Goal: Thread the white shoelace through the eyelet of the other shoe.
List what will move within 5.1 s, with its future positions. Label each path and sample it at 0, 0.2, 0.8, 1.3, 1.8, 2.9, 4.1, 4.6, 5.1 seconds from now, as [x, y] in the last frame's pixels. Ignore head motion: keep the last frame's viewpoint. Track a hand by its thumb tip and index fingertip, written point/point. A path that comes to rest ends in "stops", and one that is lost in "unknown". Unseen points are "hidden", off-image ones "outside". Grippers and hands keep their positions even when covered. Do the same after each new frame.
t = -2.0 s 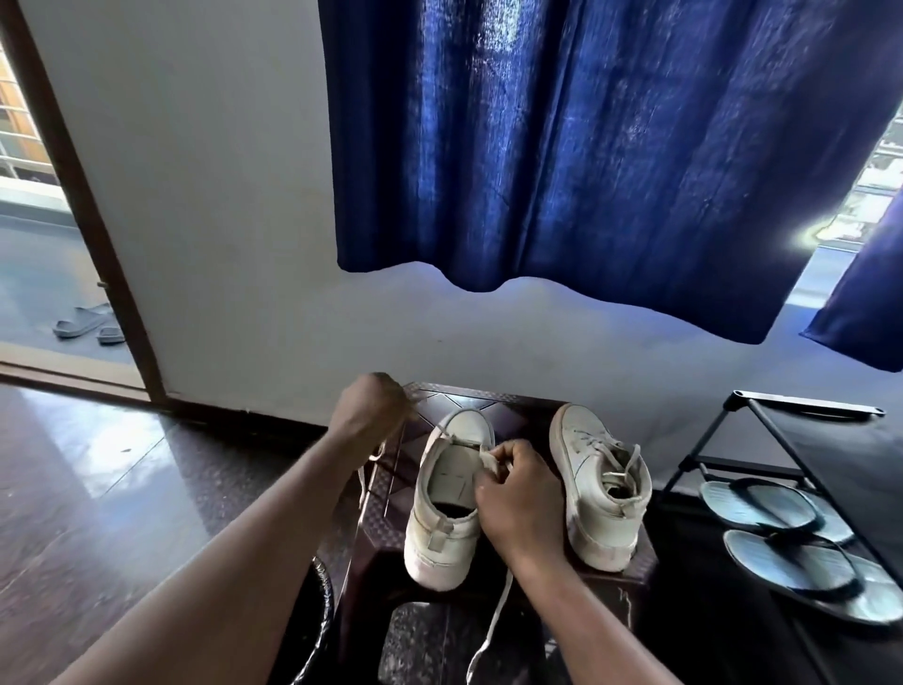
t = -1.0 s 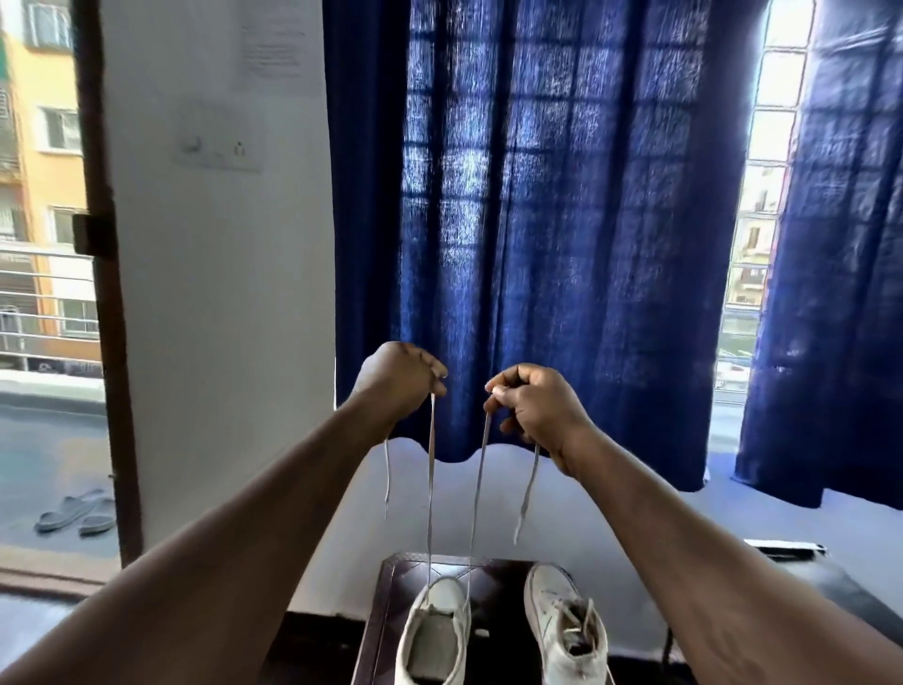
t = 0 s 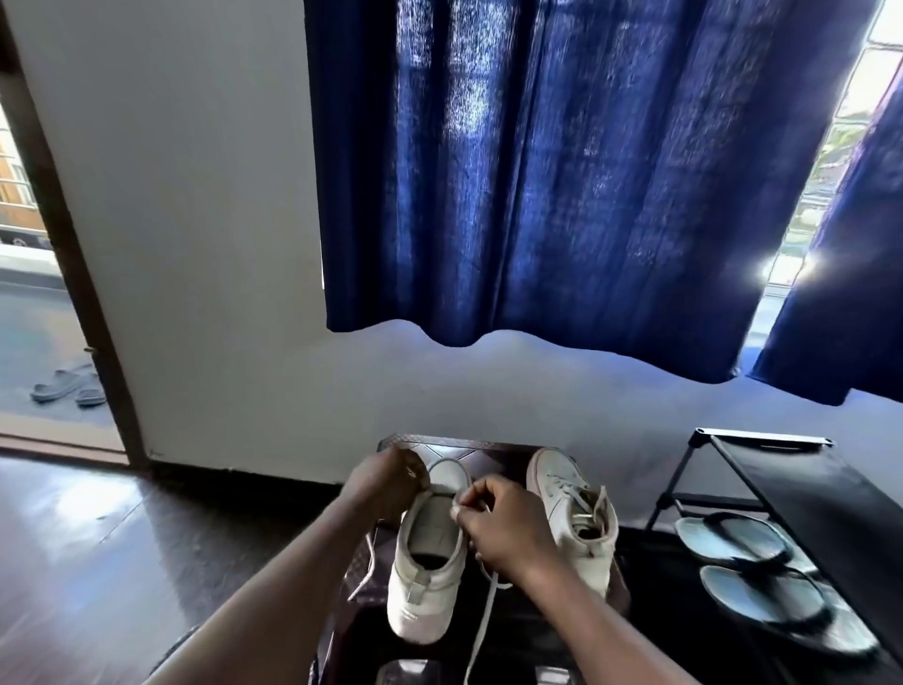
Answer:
white shoelace: [488, 600] [486, 606] [475, 511] [464, 270] [508, 174] [512, 169] [466, 508] [437, 488] [440, 486]
left hand: [416, 486]/[422, 494] [416, 488]/[417, 491] [387, 460]/[373, 453] [491, 105]/[492, 120] outside outside [424, 454]/[394, 477] [398, 459]/[396, 474] [380, 361]/[395, 362]
right hand: [450, 513]/[463, 516] [448, 510]/[460, 514] [472, 464]/[476, 465] [571, 143]/[556, 147] outside outside [442, 485]/[457, 472] [439, 501]/[445, 496] [485, 433]/[472, 435]

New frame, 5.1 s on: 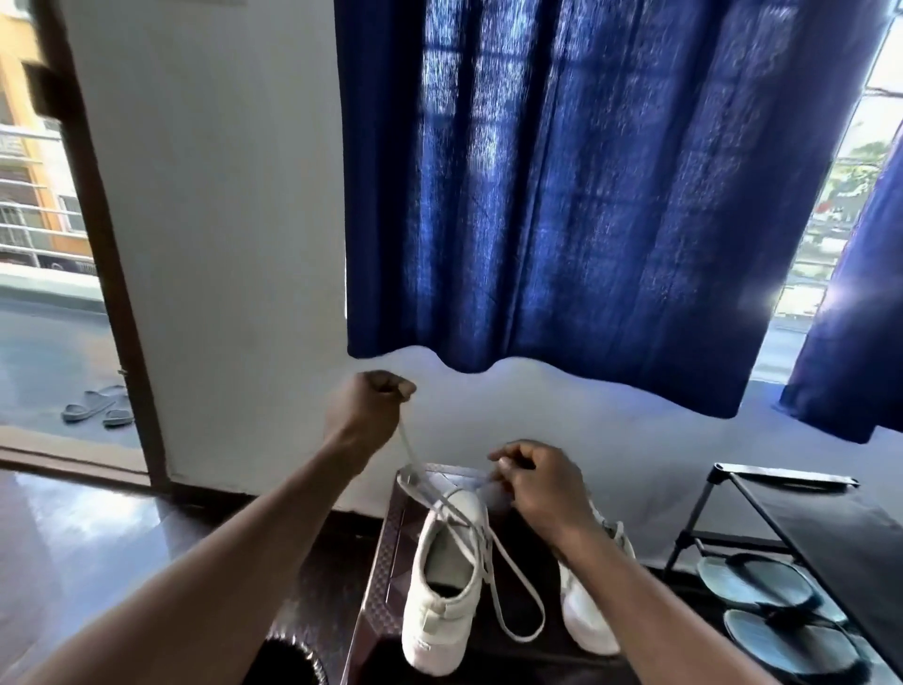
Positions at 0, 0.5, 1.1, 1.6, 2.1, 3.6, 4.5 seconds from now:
white shoelace: [459, 516] [466, 224] [502, 298] [487, 575] [481, 587] [522, 421] [553, 383]
left hand: [402, 391]/[417, 392] [507, 52]/[501, 33] [525, 122]/[533, 118] [455, 401]/[461, 403] [434, 434]/[434, 439] [479, 336]/[484, 350] [610, 293]/[626, 299]
right hand: [502, 464]/[490, 466] [589, 73]/[588, 58] [564, 210]/[555, 201] [510, 485]/[512, 489] [501, 550]/[490, 542] [574, 317]/[557, 293] [636, 196]/[628, 188]

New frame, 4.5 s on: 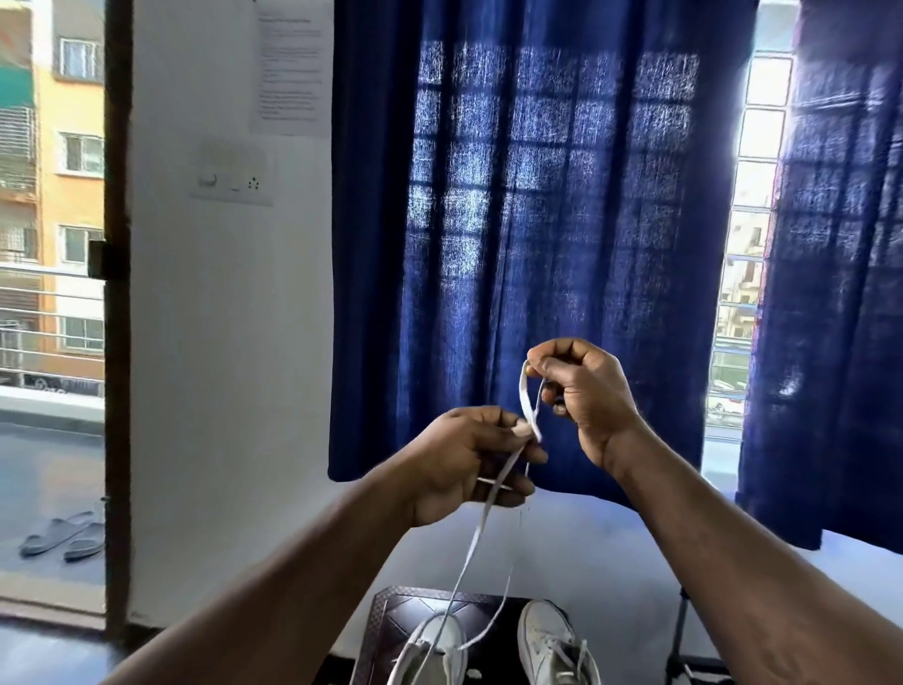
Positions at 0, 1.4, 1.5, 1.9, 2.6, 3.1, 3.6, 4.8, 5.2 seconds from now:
white shoelace: [488, 506] [481, 460] [473, 444] [455, 370] [453, 338] [451, 348] [452, 349] [464, 354] [464, 358]
left hand: [520, 437]/[532, 441] [512, 322]/[517, 329] [495, 301]/[501, 307] [474, 238]/[480, 238] [471, 197]/[478, 194] [475, 197]/[482, 202] [472, 194]/[481, 197] [480, 210]/[495, 210] [481, 213]/[495, 212]
right hand: [540, 363]/[533, 359] [523, 343]/[515, 353] [519, 339]/[510, 348] [532, 270]/[522, 248] [531, 208]/[527, 204] [524, 208]/[522, 191] [514, 203]/[506, 187] [507, 217]/[499, 203] [507, 213]/[500, 202]

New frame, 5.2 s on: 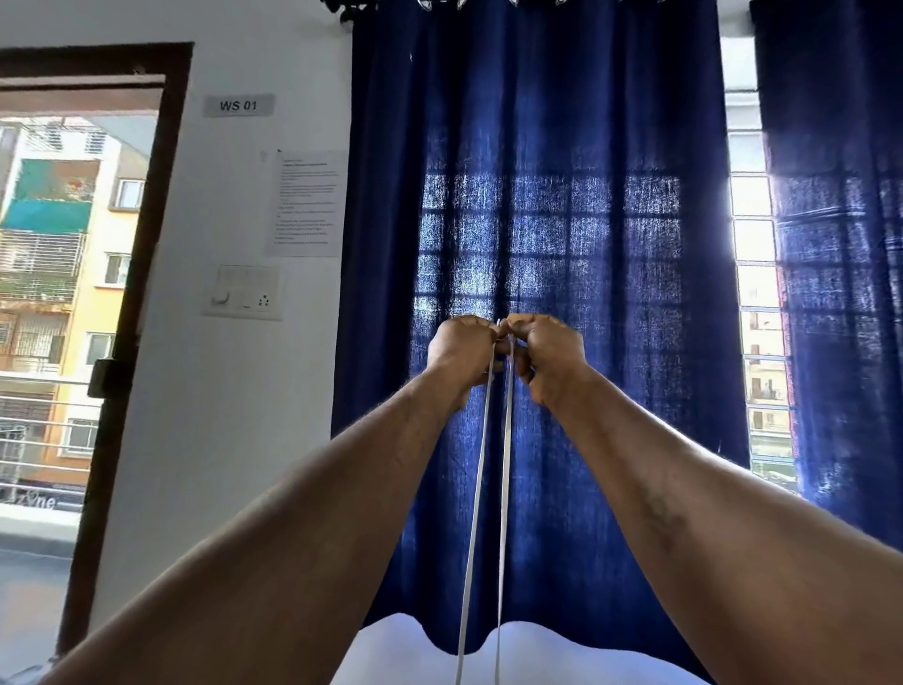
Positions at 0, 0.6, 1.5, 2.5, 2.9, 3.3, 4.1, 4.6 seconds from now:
white shoelace: [477, 494] [469, 497] hidden outside outside outside outside outside
left hand: [488, 334]/[502, 333] [482, 332]/[495, 333] [460, 490]/[470, 496] outside outside outside outside outside
right hand: [515, 332]/[507, 322] [508, 329]/[501, 319] [501, 498]/[493, 493] outside outside outside outside outside

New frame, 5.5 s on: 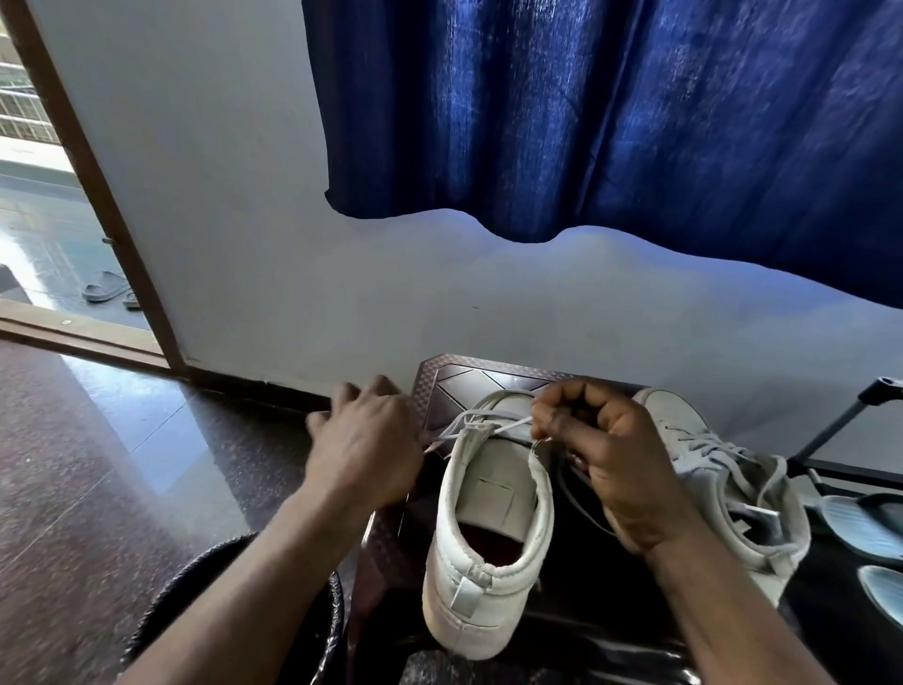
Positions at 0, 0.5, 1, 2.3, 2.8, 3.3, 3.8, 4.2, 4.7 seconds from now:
white shoelace: [501, 425] [528, 409] [536, 405] [517, 421] [512, 428] [507, 425] [487, 423] [497, 422] [507, 422]
left hand: [418, 428]/[424, 434] [448, 433]/[454, 434] [460, 432]/[466, 443] [446, 425]/[449, 433] [431, 430]/[439, 430] [446, 431]/[459, 431] [424, 437]/[437, 424] [478, 428]/[477, 438] [439, 429]/[456, 431]
right hand: [535, 416]/[537, 409] [596, 380]/[594, 365] [612, 372]/[611, 349] [573, 394]/[572, 375] [553, 412]/[550, 399] [545, 413]/[545, 403] [515, 432]/[519, 426] [516, 419]/[524, 409] [547, 412]/[554, 398]

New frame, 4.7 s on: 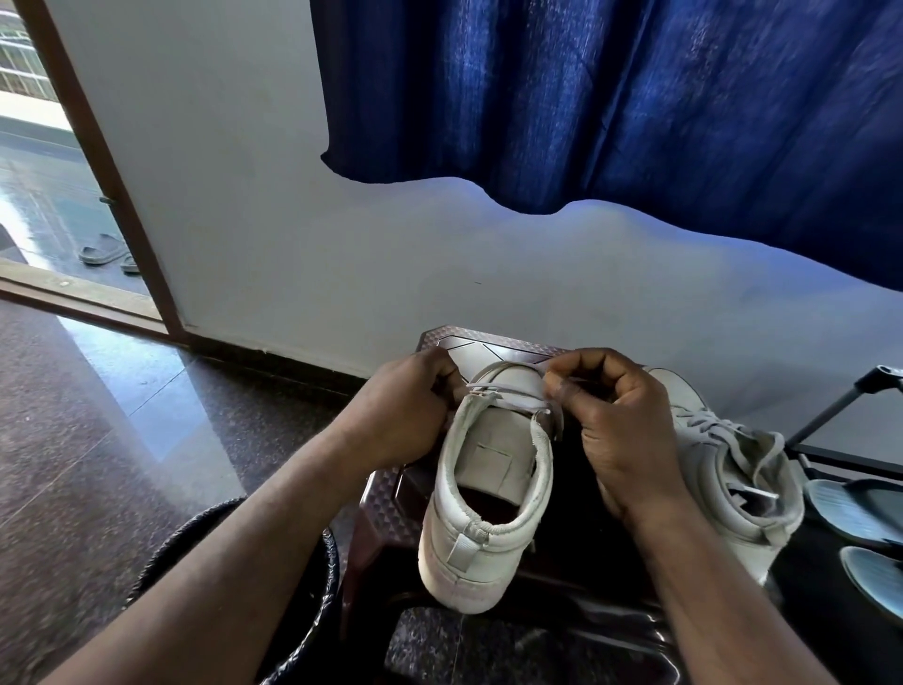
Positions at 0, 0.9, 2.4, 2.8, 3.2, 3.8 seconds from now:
white shoelace: [508, 391] [488, 389] [511, 392] [491, 391] [489, 390] [482, 390]
left hand: [440, 396]/[456, 398] [455, 400]/[471, 396] [449, 416]/[473, 407] [465, 400]/[476, 391] [468, 399]/[468, 381] [450, 412]/[446, 378]
right hand: [548, 382]/[556, 368] [497, 409]/[503, 406] [547, 374]/[538, 381] [501, 395]/[508, 408] [501, 391]/[503, 421] [498, 395]/[504, 415]

